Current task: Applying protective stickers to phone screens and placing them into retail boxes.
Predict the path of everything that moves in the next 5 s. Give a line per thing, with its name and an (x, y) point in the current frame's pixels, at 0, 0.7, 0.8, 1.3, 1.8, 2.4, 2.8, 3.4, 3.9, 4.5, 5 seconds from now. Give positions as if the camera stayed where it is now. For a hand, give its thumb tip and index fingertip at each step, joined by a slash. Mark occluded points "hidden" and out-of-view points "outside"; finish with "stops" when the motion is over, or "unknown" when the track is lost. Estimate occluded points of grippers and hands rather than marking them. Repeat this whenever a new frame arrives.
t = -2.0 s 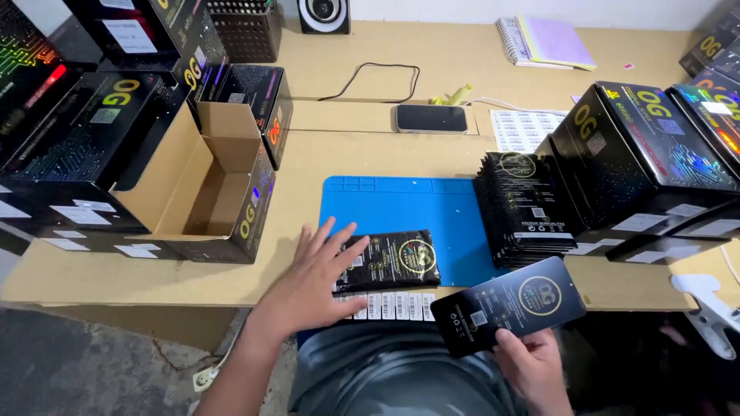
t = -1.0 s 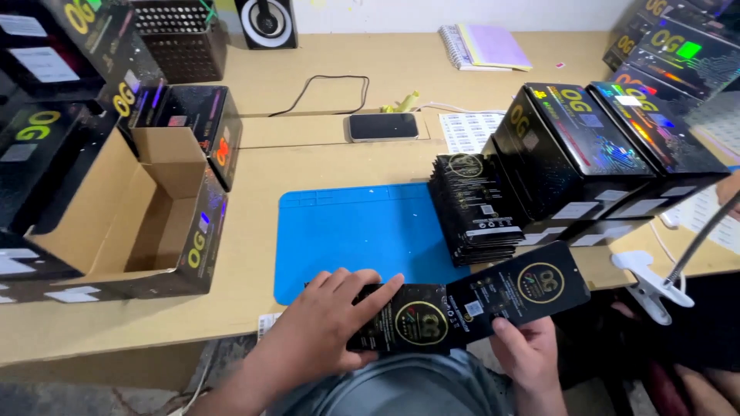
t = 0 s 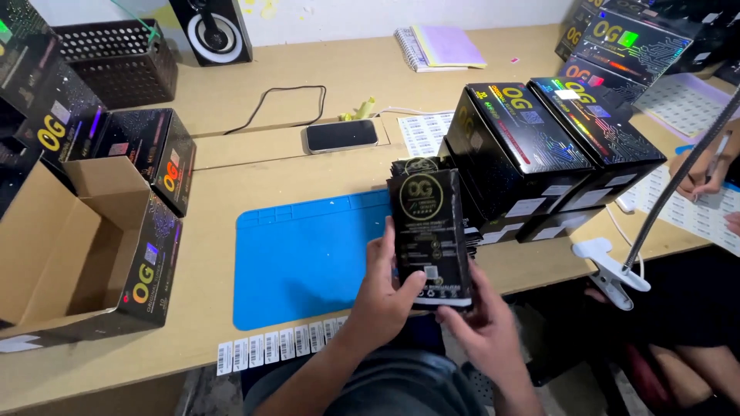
black pouch with gold logo: (430, 239) (442, 208) (440, 207) hidden hidden hidden hidden hidden hidden hidden hidden
stack of black pouches: (419, 169) (419, 169) (419, 169) (433, 207) (418, 221) (414, 223) (372, 221) (345, 240) (352, 247) (378, 250) (455, 300)
black OG retail box: (92, 257) (92, 257) (92, 257) (92, 257) (92, 257) (92, 257) (92, 257) (92, 257) (92, 257) (107, 281) (300, 264)
left hand: (421, 269)/(388, 217) (437, 234)/(402, 206) (440, 233)/(401, 209) (434, 227)/(401, 203) (417, 248)/(392, 218) (415, 235)/(384, 212) (356, 282)/(316, 211) (341, 291)/(292, 238) (182, 329)/(87, 334) (154, 331)/(11, 346) (259, 337)/(245, 222)
right hand: (438, 313)/(462, 259) (467, 254)/(482, 233) (463, 256)/(481, 234) (464, 247)/(473, 225) (464, 243)/(456, 243) (439, 231)/(440, 202) (386, 275)/(422, 197) (360, 287)/(364, 251) (356, 296)/(351, 261) (384, 291)/(380, 258) (449, 253)/(434, 257)

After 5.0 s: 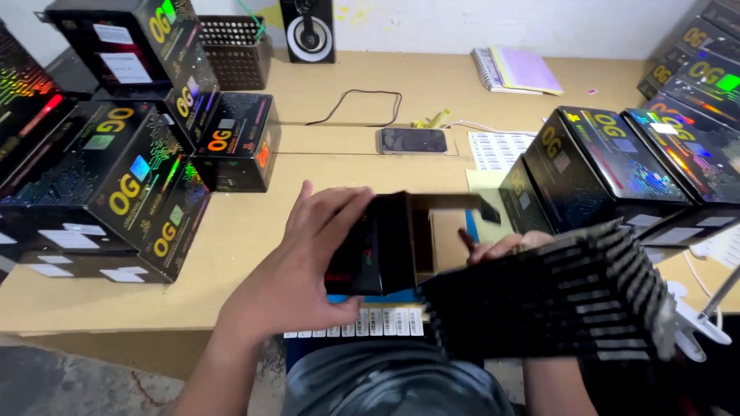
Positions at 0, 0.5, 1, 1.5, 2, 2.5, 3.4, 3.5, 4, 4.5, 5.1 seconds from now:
stack of black pouches: (549, 298) (516, 223) (484, 260) (432, 274) (366, 262) (291, 247) (309, 239) (312, 245) hidden hidden hidden
black OG retail box: (393, 243) (425, 219) (434, 222) (432, 223) (392, 219) (311, 234) (312, 247) stops
left hand: (357, 299)/(371, 192) (399, 270)/(431, 174) (408, 271)/(439, 179) (407, 276)/(438, 183) (375, 271)/(389, 178) (273, 291)/(246, 231) (283, 284)/(270, 243) (279, 284)/(268, 242) (265, 276)/(240, 229) (260, 279)/(259, 244) (257, 281)/(260, 248)
right hand: (537, 257)/(521, 259) (465, 268)/(492, 228) (438, 286)/(451, 238) (410, 287)/(418, 237) (380, 272)/(422, 207) (294, 291)/(298, 219) (352, 214)/(344, 189) (354, 217)/(350, 183) (353, 250)/(339, 237) (360, 251)/(340, 243) (361, 255)/(339, 247)

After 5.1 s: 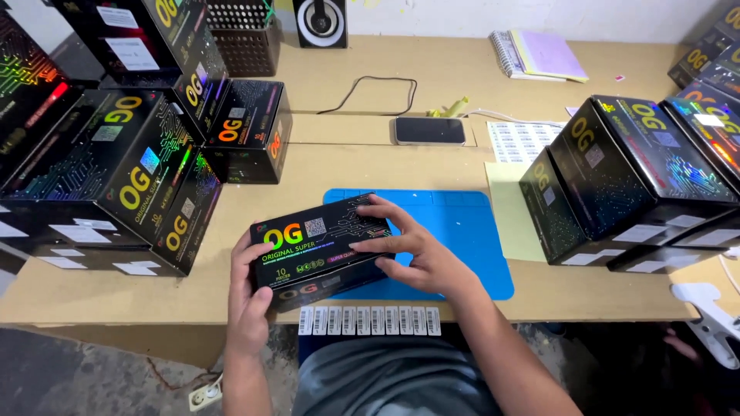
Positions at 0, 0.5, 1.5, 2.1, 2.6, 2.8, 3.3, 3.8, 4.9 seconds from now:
black OG retail box: (321, 250) (326, 254) outside outside outside stops
black OG retail box: (250, 129) (250, 129) (250, 129) (250, 129) (250, 129) (250, 129) (250, 129) (264, 143) (342, 165)
left hand: (268, 284)/(271, 249) (303, 304)/(262, 247) (738, 287)/outside (729, 215)/outside (641, 260)/(654, 244) (451, 265)/(465, 227) (288, 261)/(292, 244) (269, 254)/(272, 243) (293, 237)/(251, 205)
right hand: (375, 258)/(353, 250) (367, 290)/(366, 200) outside outside (664, 234)/(679, 223) (453, 233)/(456, 219) (300, 254)/(275, 237) (248, 134)/(262, 109) (361, 138)/(322, 95)

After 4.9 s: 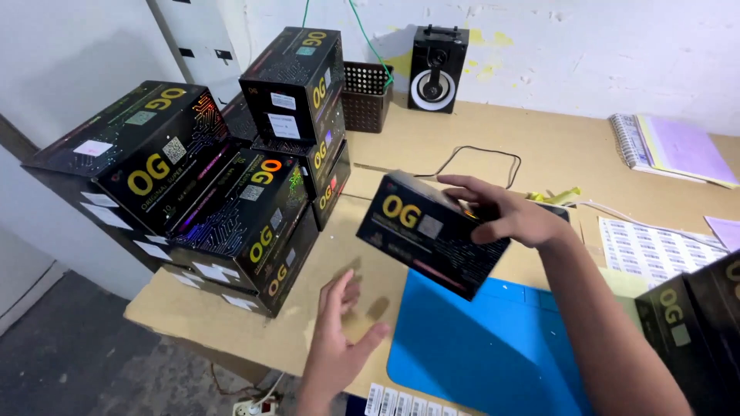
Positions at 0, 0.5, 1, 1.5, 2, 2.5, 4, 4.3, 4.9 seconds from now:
black OG retail box: (434, 235) outside outside outside outside (530, 348) (524, 341) (528, 343) (530, 344)
left hand: (387, 319)/(350, 270) outside/(488, 346) outside/(467, 348) (472, 385)/(521, 393) unknown
right hand: (474, 235)/(439, 182) outside/(559, 348) outside/(547, 393) outside outside (536, 392)/(520, 304) (531, 372)/(508, 292) stops

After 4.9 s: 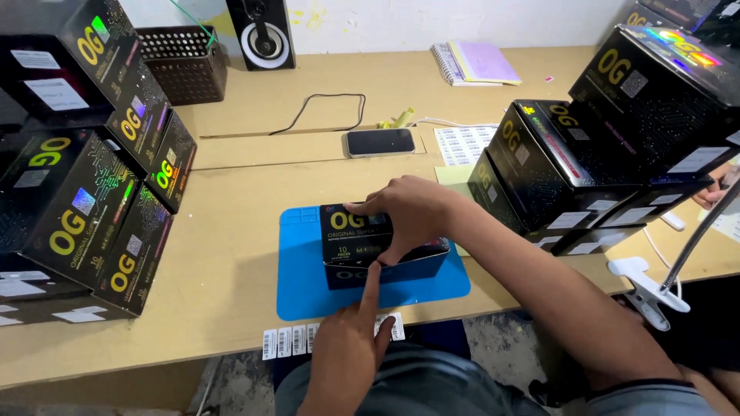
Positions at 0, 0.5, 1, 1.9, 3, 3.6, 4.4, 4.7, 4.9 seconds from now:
black OG retail box: (382, 245) (385, 245) (386, 236) (389, 232) (383, 237) stops
stack of black pouches: hidden hidden (382, 233) (382, 233) (382, 233) (382, 233) (343, 236) (341, 242) (343, 244)
left hand: (393, 319)/(374, 265) (395, 322)/(378, 262) (404, 284)/(384, 213) (383, 256)/(377, 238) (356, 300)/(312, 240) (307, 281)/(311, 250) (350, 342)/(337, 282) (396, 309)/(377, 253) (396, 313)/(385, 260)
right hand: (376, 262)/(347, 205) (378, 231)/(353, 210) (390, 184)/(387, 155) (405, 169)/(396, 136) (466, 262)/(468, 230) (447, 252)/(449, 232) (367, 226)/(376, 216) (367, 228)/(378, 229) (364, 230)/(385, 231)

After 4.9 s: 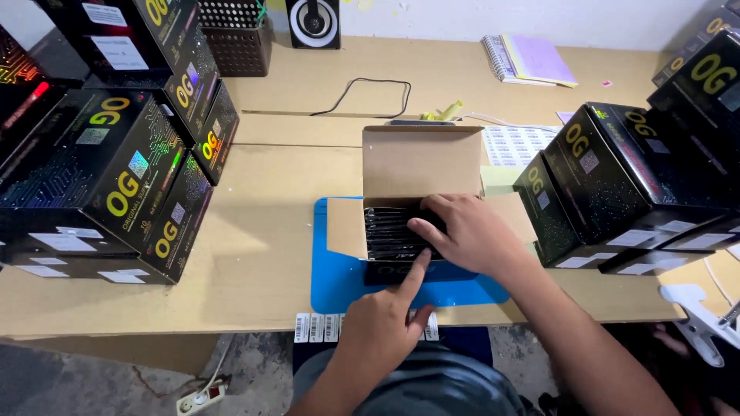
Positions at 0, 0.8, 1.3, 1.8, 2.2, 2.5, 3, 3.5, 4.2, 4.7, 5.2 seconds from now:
black OG retail box: (423, 231) (427, 230) (427, 229) (447, 203) (465, 193) (414, 226) (195, 207) (185, 274) (205, 232) (217, 254) (212, 251)
stack of black pouches: (405, 232) (411, 236) (404, 232) (474, 196) (502, 186) (466, 191) (425, 197) (399, 189) (292, 228) (239, 182) (249, 195)
left hand: (432, 309)/(426, 253) (435, 324)/(430, 269) (436, 319)/(430, 263) (373, 306)/(358, 270) (388, 303)/(362, 253) (412, 289)/(344, 205) (266, 275)/(208, 232) (215, 355)/(115, 342) (260, 285)/(167, 285) (256, 309)/(184, 317) (253, 309)/(183, 334)
right hand: (410, 220)/(429, 223) (436, 270)/(415, 200) (422, 273)/(414, 203) (446, 233)/(439, 192) (464, 222)/(460, 172) (416, 248)/(413, 205) (459, 180)/(435, 198) (427, 174)/(410, 186) (334, 240)/(326, 243) (291, 216)/(286, 248) (287, 228)/(257, 213)

